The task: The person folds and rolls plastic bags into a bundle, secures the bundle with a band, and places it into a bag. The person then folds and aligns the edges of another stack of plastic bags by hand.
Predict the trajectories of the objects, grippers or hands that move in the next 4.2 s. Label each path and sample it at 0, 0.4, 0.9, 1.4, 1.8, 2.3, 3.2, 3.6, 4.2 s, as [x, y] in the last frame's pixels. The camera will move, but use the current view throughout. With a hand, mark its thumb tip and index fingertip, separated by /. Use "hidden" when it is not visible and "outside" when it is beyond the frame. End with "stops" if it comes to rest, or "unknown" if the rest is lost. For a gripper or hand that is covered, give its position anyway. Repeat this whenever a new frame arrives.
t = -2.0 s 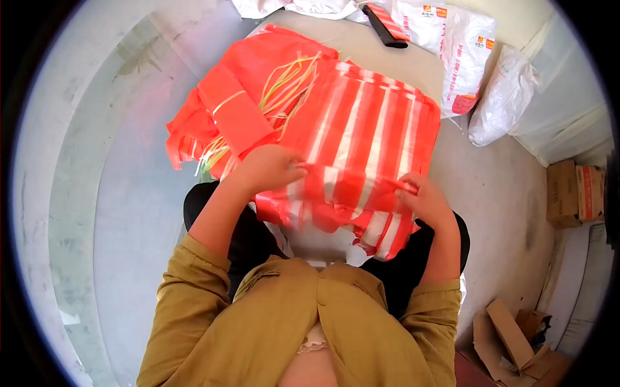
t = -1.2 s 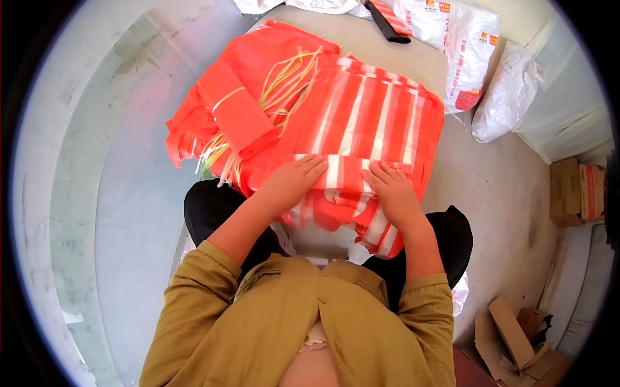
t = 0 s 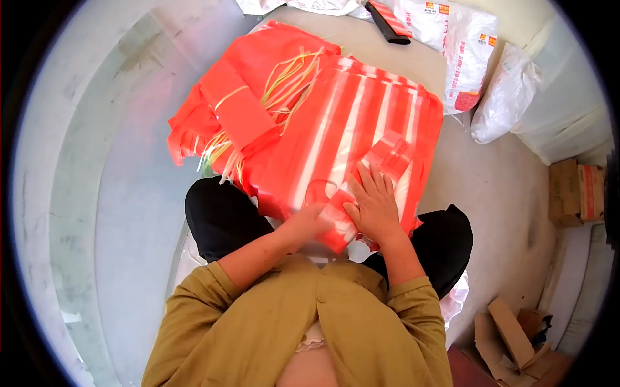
folded bundle of red-and-white striped plastic bags: [362, 190] [365, 190] [362, 189] [315, 144] stops
stack of red-and-white striped plastic bags: [349, 143] [349, 143] [349, 143] [363, 155] [363, 153] [366, 152] [372, 158] [375, 159] [379, 158]
left hand: [331, 224]/[336, 215] [329, 227]/[332, 214] [330, 226]/[334, 206] [276, 173]/[273, 155] [335, 222]/[347, 198] [338, 196]/[337, 181] [358, 220]/[381, 203] [367, 218]/[397, 203] [373, 228]/[406, 214]
right hand: [347, 203]/[352, 177] [346, 205]/[350, 177] [363, 215]/[369, 192] [384, 218]/[392, 194] [355, 215]/[356, 193] [368, 221]/[371, 209] [398, 234]/[418, 211] [396, 242]/[398, 231] [401, 241]/[417, 220]

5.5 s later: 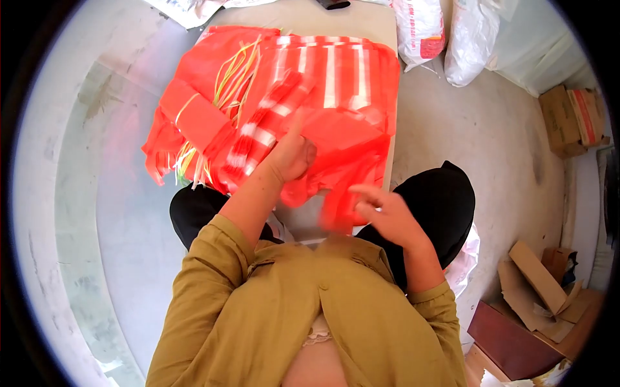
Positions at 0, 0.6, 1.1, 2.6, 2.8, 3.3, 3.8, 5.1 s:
left hand: [298, 111]/[326, 130] [327, 137]/[323, 155] [335, 168]/[331, 169] [330, 168]/[330, 150] [331, 171]/[329, 155] [332, 174]/[332, 163] [330, 184]/[322, 177] [295, 102]/[318, 112]
right hand: [359, 210]/[355, 192] [384, 165]/[391, 152] [382, 168]/[389, 153] [361, 138]/[371, 112] [360, 157]/[372, 122] [373, 158]/[380, 135] [371, 177]/[378, 158] [341, 178]/[348, 149]

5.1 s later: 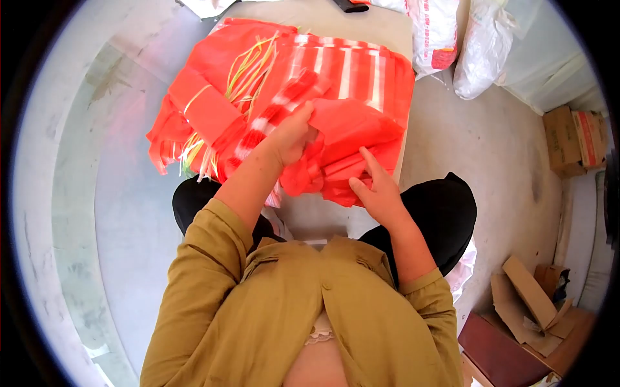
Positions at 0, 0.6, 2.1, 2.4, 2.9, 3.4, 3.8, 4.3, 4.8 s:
stack of red-and-white striped plastic bags: [345, 118] [342, 114] [345, 113] [344, 113] [341, 110] [342, 113] [343, 108] [343, 104] [343, 101]
left hand: [313, 102]/[334, 113] [307, 111]/[334, 125] [324, 122]/[327, 118] [325, 124]/[328, 118] [324, 144]/[326, 134] [330, 138]/[328, 136] [322, 119]/[322, 118] [318, 110]/[318, 107] [313, 101]/[317, 102]
right hand: [353, 181]/[361, 153] [350, 135]/[340, 126] [380, 171]/[396, 151] [369, 186]/[386, 161] [349, 126]/[338, 121] [398, 138]/[400, 125] [387, 158]/[395, 147] [378, 146]/[397, 125] [376, 138]/[397, 110]

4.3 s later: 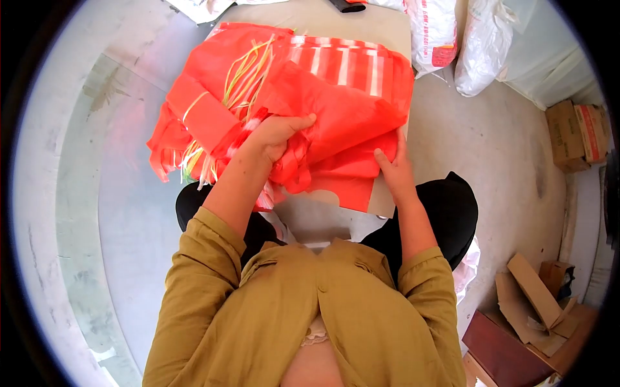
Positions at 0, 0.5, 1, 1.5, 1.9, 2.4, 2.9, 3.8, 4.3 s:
left hand: [314, 116]/[315, 112] [309, 107]/[313, 107] [307, 106]/[312, 105] [308, 107]/[312, 105] [305, 103]/[311, 102] [309, 105]/[313, 105] [308, 98]/[311, 98] [311, 118]/[315, 120] [311, 138]/[315, 133]
right hand: [377, 150]/[396, 127] [375, 142]/[396, 113] [384, 138]/[386, 128] [368, 175]/[367, 149] [362, 153]/[362, 144] [351, 166]/[351, 150] [345, 151]/[340, 143] [340, 156]/[328, 159] [335, 125]/[314, 117]

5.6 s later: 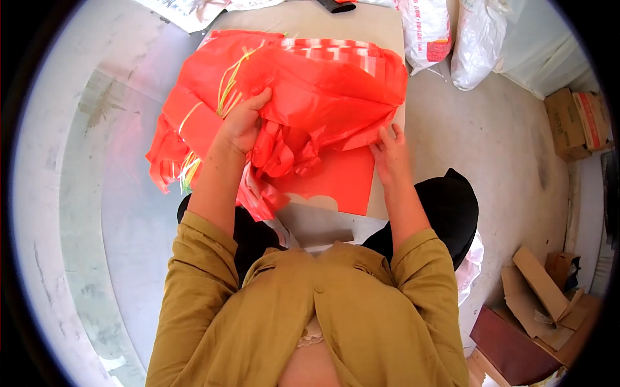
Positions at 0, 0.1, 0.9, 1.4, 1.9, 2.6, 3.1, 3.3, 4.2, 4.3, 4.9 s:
stack of red-and-white striped plastic bags: [325, 97] [325, 96] [325, 98] [329, 117] [332, 133] [324, 150] [315, 149] [316, 149] [306, 149] [320, 144] [279, 149]
left hand: [269, 87]/[282, 87] [269, 87]/[282, 87] [266, 79]/[279, 78] [299, 117]/[309, 119] [328, 165]/[330, 163] [331, 232]/[342, 223] [315, 248]/[321, 240] [309, 248]/[315, 241] [307, 231]/[307, 222] [300, 220]/[298, 213] [230, 203]/[228, 196]
right hand: [383, 126]/[387, 119] [375, 126]/[374, 122] [351, 157]/[349, 156] [359, 205]/[354, 206] [384, 174]/[366, 170] [394, 199]/[396, 183] [340, 134]/[352, 103] [333, 139]/[344, 105] [338, 204]/[331, 169] [337, 206]/[332, 172] [251, 168]/[232, 145]

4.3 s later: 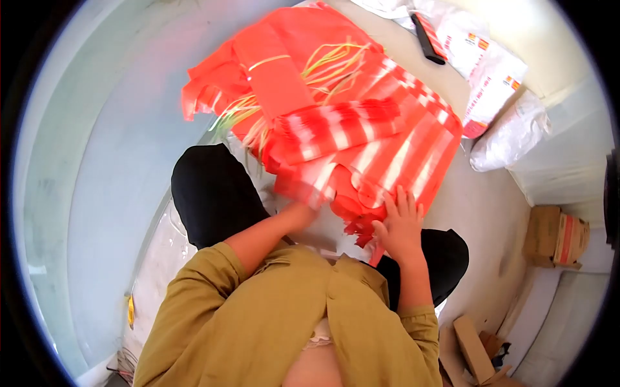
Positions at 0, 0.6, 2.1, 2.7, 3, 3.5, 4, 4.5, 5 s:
stack of red-and-white striped plastic bags: [378, 163] [366, 152] [355, 159] [357, 133] [356, 131] [362, 129] [361, 126] [358, 129] [353, 134]
left hand: [315, 216]/[314, 209] [267, 170]/[265, 161] [276, 178]/[282, 177] [281, 176]/[289, 179] [300, 173]/[306, 166] [325, 175]/[331, 167] [340, 183]/[333, 177] [329, 199]/[327, 190] [286, 158]/[278, 152]
right hand: [378, 223]/[389, 193] [337, 154]/[336, 123] [313, 187]/[295, 164] [351, 135]/[351, 136] [364, 128]/[359, 123] [371, 129]/[362, 125] [369, 122]/[359, 117] [356, 132]/[355, 131] [350, 134]/[348, 129]

